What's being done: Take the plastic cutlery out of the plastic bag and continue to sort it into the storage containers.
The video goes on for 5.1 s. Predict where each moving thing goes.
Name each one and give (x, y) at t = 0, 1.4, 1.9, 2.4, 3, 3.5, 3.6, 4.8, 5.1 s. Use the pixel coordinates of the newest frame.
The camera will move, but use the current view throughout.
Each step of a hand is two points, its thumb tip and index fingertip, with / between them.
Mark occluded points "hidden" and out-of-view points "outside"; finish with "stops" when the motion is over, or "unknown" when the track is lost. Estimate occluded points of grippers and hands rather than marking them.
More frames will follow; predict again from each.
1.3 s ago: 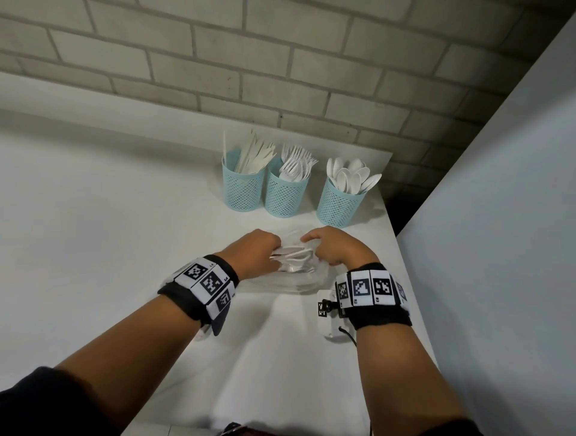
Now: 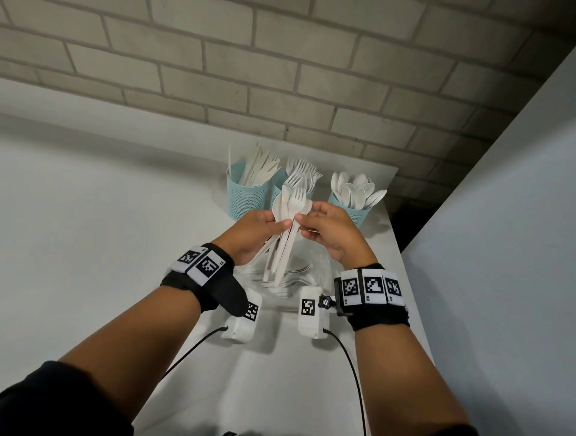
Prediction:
pair of white plastic knives: (284, 236) (314, 209) (303, 214) (293, 168) (253, 161) hidden hidden hidden hidden
white plastic fork: (290, 234) (289, 217) (277, 219) (243, 203) (235, 204) (274, 178) (307, 151) hidden hidden
pair of white plastic spoons: (275, 234) (275, 221) (265, 223) (233, 209) (224, 208) (254, 196) (258, 199) (290, 232) (295, 233)
left hand: (291, 223)/(298, 218) (295, 222)/(290, 221) (280, 214)/(283, 213) (240, 193)/(250, 194) (233, 198)/(242, 192) (265, 179)/(276, 180) (269, 184)/(279, 182) (302, 208)/(317, 225) (314, 210)/(320, 228)
right hand: (296, 216)/(298, 206) (281, 202)/(301, 199) (287, 208)/(285, 211) (294, 158)/(293, 144) (260, 153)/(263, 129) (280, 140)/(277, 133) (319, 121)/(317, 115) (308, 190)/(293, 185) (304, 199)/(295, 193)

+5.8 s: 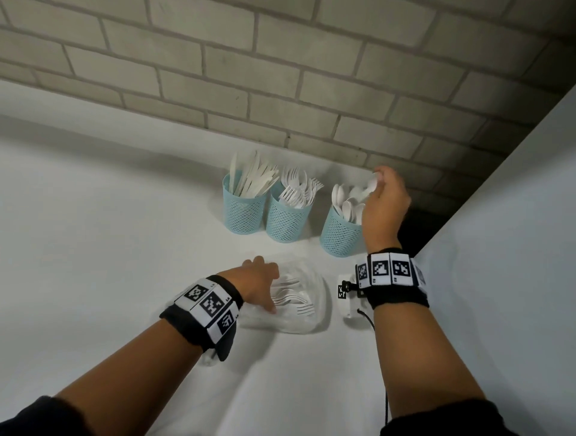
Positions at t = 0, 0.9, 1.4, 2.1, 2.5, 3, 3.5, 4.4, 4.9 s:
bunch of white plastic forks: hidden hidden (288, 285) (291, 241) (289, 249) (285, 243) (330, 168) hidden hidden
white plastic spoon: hidden hidden hidden (287, 237) (284, 237) (278, 233) (257, 212) (290, 203) (384, 192)
left hand: (277, 310)/(277, 275) (284, 298)/(276, 283) (280, 288)/(274, 284) (298, 247)/(298, 238) (291, 232)/(298, 240) (287, 231)/(285, 238) (266, 208)/(269, 215) (288, 207)/(298, 208) (289, 310)/(282, 284)
right hand: (383, 181)/(374, 171) (299, 273)/(291, 265) (314, 267)/(302, 261) (287, 220)/(290, 219) (289, 225)/(295, 216) (293, 219)/(304, 203) (356, 153)/(369, 132) (288, 186)/(290, 171) (414, 169)/(405, 169)

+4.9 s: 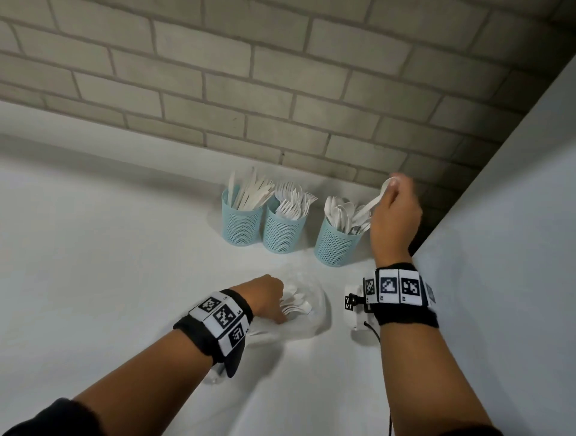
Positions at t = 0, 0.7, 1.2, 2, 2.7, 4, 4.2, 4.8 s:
white plastic spoon: hidden hidden (278, 292) (276, 263) (271, 278) (269, 251) (266, 249) (260, 226)
bunch of white plastic forks: hidden hidden hidden hidden (277, 294) (283, 257) (282, 256) (317, 187)
left hand: (287, 317)/(279, 293) (285, 316)/(277, 295) (286, 312)/(264, 297) (291, 276)/(286, 278) (282, 299)/(263, 292) (287, 245)/(294, 248) (287, 244)/(292, 246) (279, 214)/(284, 221)
right hand: (397, 182)/(390, 182) (290, 280)/(284, 273) (302, 282)/(290, 276) (307, 274)/(295, 267) (310, 279)/(298, 270) (287, 237)/(296, 228) (293, 235)/(298, 229) (329, 162)/(330, 159)

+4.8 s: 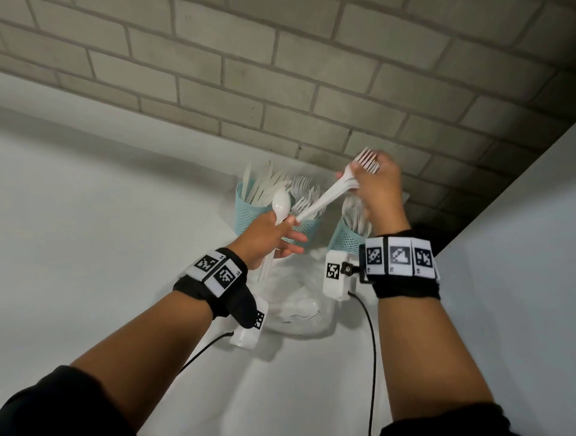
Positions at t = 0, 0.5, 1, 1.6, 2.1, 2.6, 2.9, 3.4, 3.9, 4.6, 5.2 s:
clear plastic bag: (295, 304) (295, 304) (295, 304) (295, 304) (295, 304) (296, 305) (293, 312) (291, 309) (289, 313) (268, 312) (268, 312)
white plastic spoon: (276, 225) (273, 229) (284, 222) (343, 215) (378, 212) hidden hidden hidden hidden hidden hidden
bunch of white plastic forks: (337, 187) (301, 191) hidden hidden hidden hidden hidden hidden hidden hidden hidden
pair of white plastic knives: hidden hidden hidden hidden hidden hidden hidden hidden (290, 296) (287, 273) (302, 225)
white plastic fork: hidden hidden hidden hidden hidden hidden hidden hidden (288, 295) (280, 263) (271, 236)
left hand: (296, 214)/(301, 221) (276, 210)/(294, 225) (295, 215)/(302, 218) (320, 232)/(320, 244) (295, 313)/(291, 292) (285, 322)/(289, 295) (289, 326)/(288, 303) (286, 324)/(284, 305) (287, 305)/(276, 311) (294, 266)/(300, 269) (290, 229)/(296, 237)
right hand: (353, 161)/(355, 158) (309, 168)/(303, 167) (315, 170)/(311, 164) (368, 194)/(362, 186) (399, 197)/(393, 187) (366, 206)/(355, 201) (307, 288)/(300, 283) (328, 302)/(307, 282) (321, 304)/(308, 290) (296, 258)/(300, 244) (310, 207)/(318, 191)

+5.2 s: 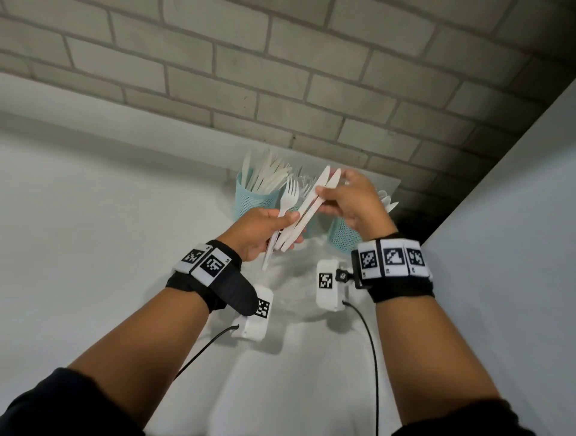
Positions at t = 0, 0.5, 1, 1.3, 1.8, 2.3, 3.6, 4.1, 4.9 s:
clear plastic bag: (295, 288) (295, 288) (295, 288) (295, 288) (297, 288) (294, 290) (290, 286) (294, 286) (255, 229)
pair of white plastic knives: (309, 209) (272, 165) hidden hidden hidden hidden hidden hidden hidden
white plastic fork: (280, 220) (239, 199) (267, 189) (338, 148) hidden hidden hidden hidden hidden
white plastic spoon: hidden hidden hidden hidden hidden hidden (272, 231) (295, 211) (395, 170)
left hand: (299, 212)/(305, 220) (248, 183)/(262, 194) (267, 177)/(283, 184) (306, 216)/(309, 225) (293, 307)/(288, 289) (277, 315)/(284, 275) (277, 258)/(279, 260) (283, 229)/(288, 239) (296, 260)/(293, 246)
right hand: (316, 190)/(322, 175) (279, 153)/(279, 141) (267, 156)/(269, 160) (366, 114)/(359, 114) (312, 180)/(308, 173) (310, 297)/(297, 269) (316, 303)/(303, 272) (307, 284)/(303, 252) (429, 142)/(420, 147)

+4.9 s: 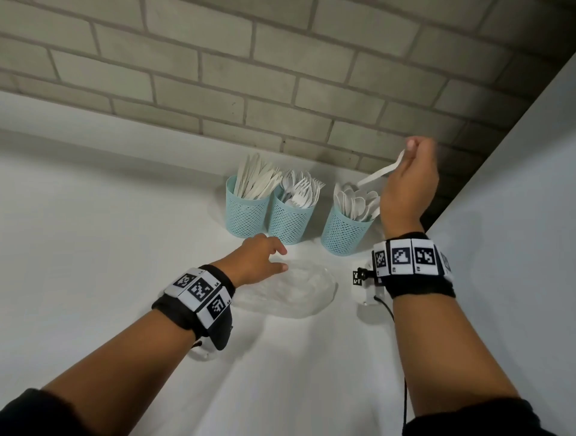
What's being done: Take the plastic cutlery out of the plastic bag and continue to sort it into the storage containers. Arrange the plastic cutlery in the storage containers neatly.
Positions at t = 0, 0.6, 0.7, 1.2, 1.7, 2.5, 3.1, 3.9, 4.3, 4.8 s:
large bunch of white plastic knives: (256, 178) (256, 178) (256, 178) (251, 177) (241, 169) (243, 172) (234, 173) (239, 174) (242, 171) (243, 170)
left hand: (288, 266)/(285, 251) (274, 210)/(225, 164) (271, 208)/(222, 163) (254, 199)/(252, 191) (257, 201)/(244, 189) (260, 212)/(242, 189) (259, 212)/(245, 186) (257, 211)/(242, 189) (256, 212)/(239, 187) (260, 211)/(242, 183)
right hand: (415, 142)/(407, 147) (347, 180)/(349, 164) (318, 178)/(314, 165) (235, 197)/(272, 177) (219, 180)/(272, 151) (223, 162)/(254, 146) (216, 171)/(226, 169) (219, 163)/(262, 142) (238, 142)/(270, 138) (258, 137)/(271, 130)

